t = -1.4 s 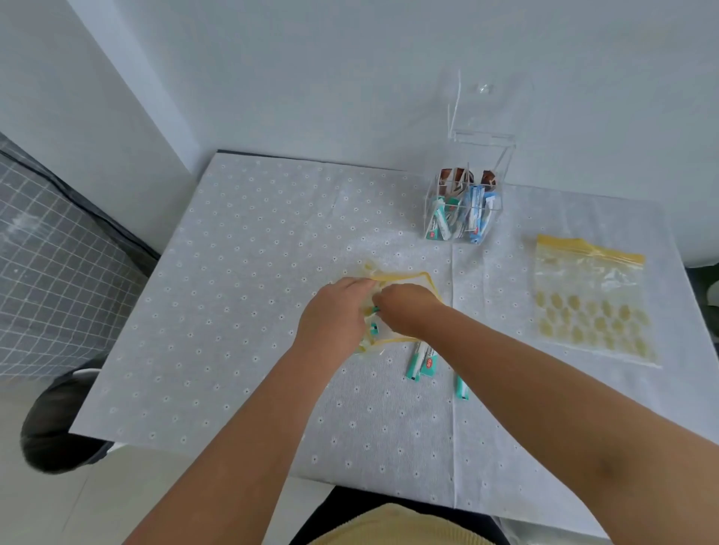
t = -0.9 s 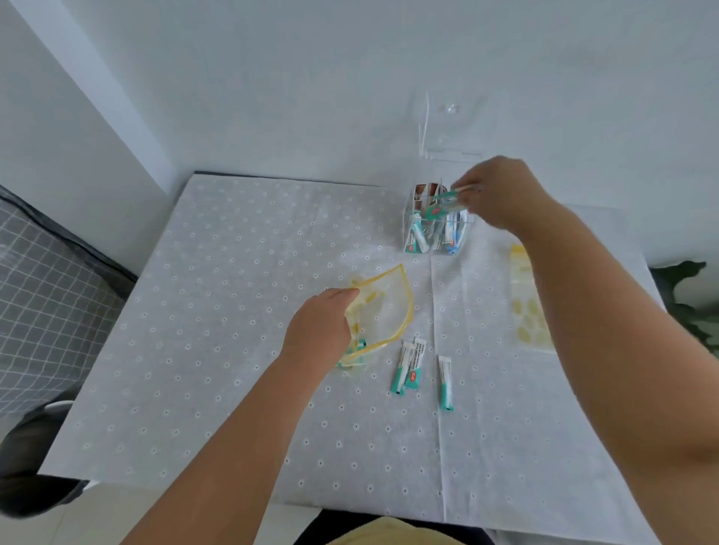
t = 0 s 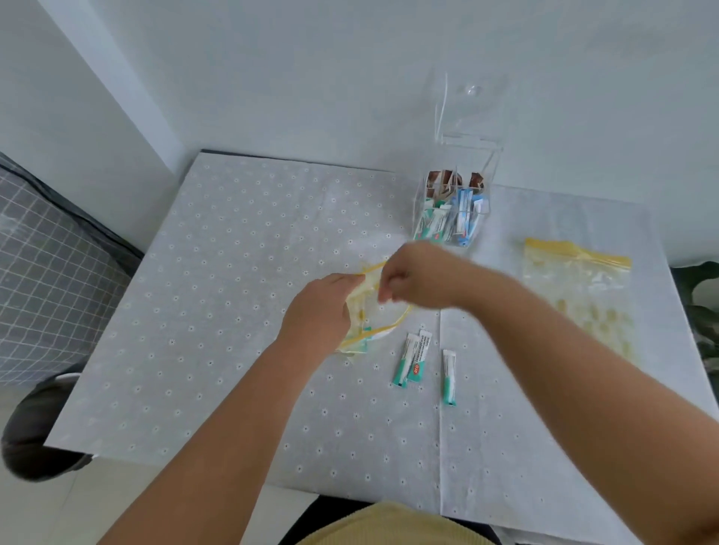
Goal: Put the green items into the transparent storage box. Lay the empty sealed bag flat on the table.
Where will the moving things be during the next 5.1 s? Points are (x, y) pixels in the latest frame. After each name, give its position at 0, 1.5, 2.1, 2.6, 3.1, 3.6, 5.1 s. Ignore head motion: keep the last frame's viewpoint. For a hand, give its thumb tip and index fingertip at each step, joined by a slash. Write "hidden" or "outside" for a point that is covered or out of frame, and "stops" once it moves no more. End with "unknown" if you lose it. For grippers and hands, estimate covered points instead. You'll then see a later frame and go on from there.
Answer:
yellow-patterned zip bag: (368, 312) (383, 313) (385, 304) (388, 302) (388, 300) (384, 307) (598, 348)
green and white sachet: (362, 336) (438, 249) (441, 189) (431, 213) (434, 216) hidden hidden
left hand: (332, 299)/(360, 269) (335, 304)/(366, 276) (339, 300)/(369, 271) (343, 299)/(372, 270) (347, 297)/(375, 267) (347, 287)/(381, 282) (562, 372)/(547, 322)
right hand: (396, 283)/(383, 297) (462, 232)/(451, 225) (457, 166)/(441, 167) (440, 198)/(430, 198) (447, 198)/(447, 198) (446, 281)/(411, 249) (637, 343)/(648, 335)

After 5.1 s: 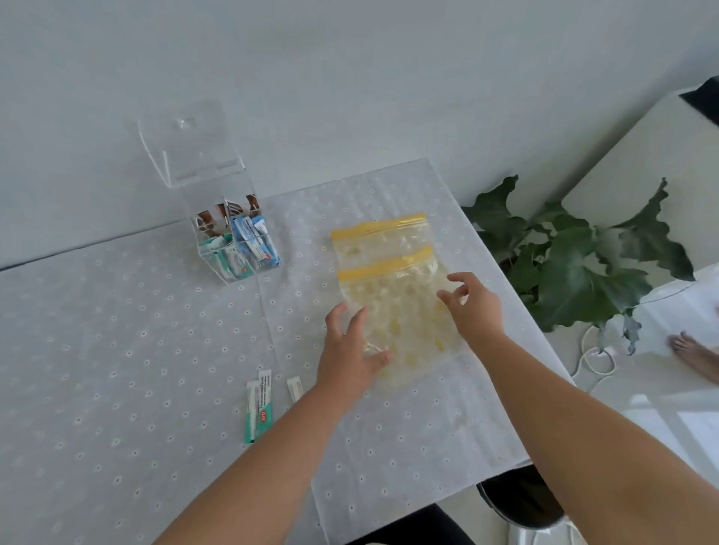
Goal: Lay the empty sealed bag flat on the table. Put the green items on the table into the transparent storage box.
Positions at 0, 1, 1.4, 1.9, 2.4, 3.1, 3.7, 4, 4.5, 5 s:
yellow-patterned zip bag: (401, 317) (384, 333) stops
pair of green and white sachets: (258, 407) (258, 407) (265, 401) (268, 407) (278, 402) (222, 306) (204, 242) (206, 242) (215, 251) (215, 259)
green and white sachet: (295, 390) (295, 390) (299, 407) (310, 393) (320, 384) (282, 286) (219, 229) (226, 241) (233, 249) (235, 257)
left hand: (391, 349)/(366, 307) (273, 342)/(267, 321) (271, 389)/(245, 396) (258, 388)/(250, 386) (278, 384)/(259, 382) (231, 299)/(222, 283) (202, 243)/(203, 236) (191, 231)/(201, 224) (201, 244)/(214, 235) (196, 245)/(205, 248)
right hand: (441, 290)/(450, 278) (380, 326)/(371, 307) (285, 400)/(305, 386) (296, 386)/(303, 384) (305, 377)/(310, 360) (278, 275)/(282, 278) (218, 204)/(218, 207) (227, 218)/(223, 224) (238, 230)/(235, 233) (236, 234)/(236, 227)

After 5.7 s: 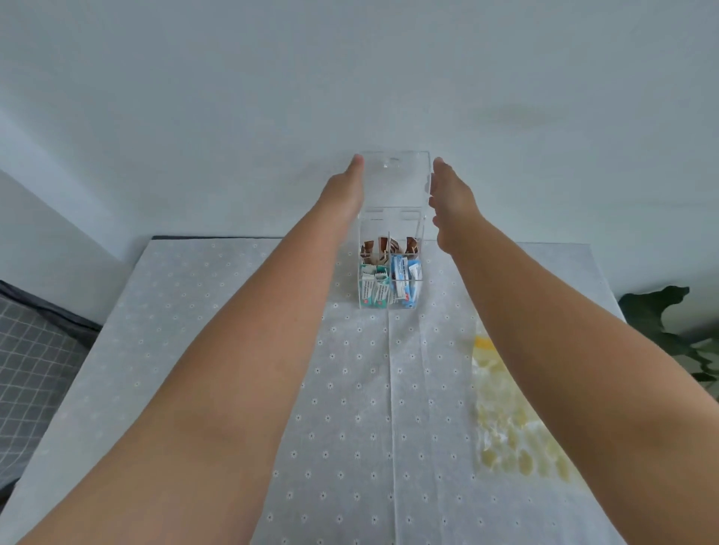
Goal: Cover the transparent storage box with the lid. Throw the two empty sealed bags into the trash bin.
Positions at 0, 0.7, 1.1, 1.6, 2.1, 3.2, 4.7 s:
yellow-patterned zip bag: (511, 421) (511, 421) (511, 421) (511, 421) (511, 421) (558, 364) (479, 405)
yellow-patterned zip bag: (481, 329) (481, 329) (481, 329) (481, 329) (481, 329) (552, 349) (476, 395)
clear storage box with hinged lid: (391, 266) (392, 267) (390, 251) (390, 239) stops
left hand: (357, 155)/(362, 188) (366, 251)/(359, 252) (365, 234)/(360, 239) (368, 223)/(365, 226) (462, 354)/(445, 338) (512, 354)/(474, 328) (424, 298)/(430, 299)
right hand: (435, 163)/(424, 185) (424, 252)/(423, 254) (427, 232)/(418, 245) (428, 221)/(428, 243) (585, 341)/(590, 327) (579, 355)/(600, 347) (547, 404)/(555, 399)

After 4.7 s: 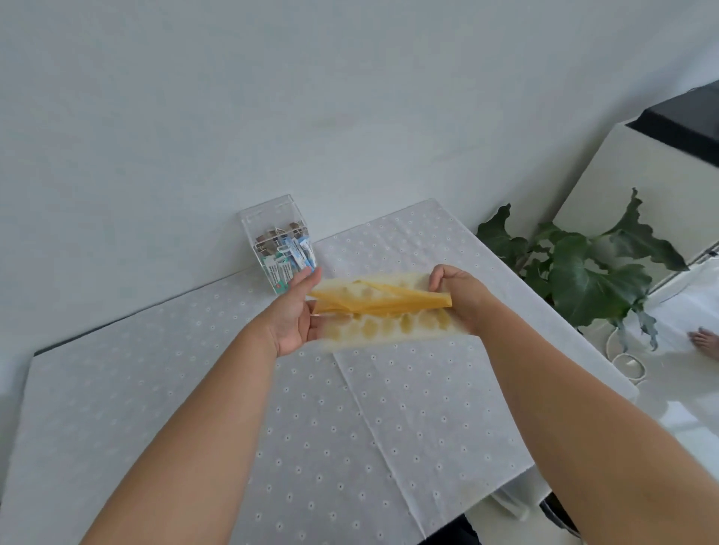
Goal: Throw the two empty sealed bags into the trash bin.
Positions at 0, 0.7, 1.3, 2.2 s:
yellow-patterned zip bag: (382, 309) (713, 363) outside (627, 510)
yellow-patterned zip bag: (382, 309) (713, 362) outside (644, 512)
left hand: (321, 267)/(329, 270) (615, 330)/(622, 304) outside (606, 500)/(584, 477)
right hand: (438, 301)/(436, 291) outside outside (620, 525)/(617, 524)

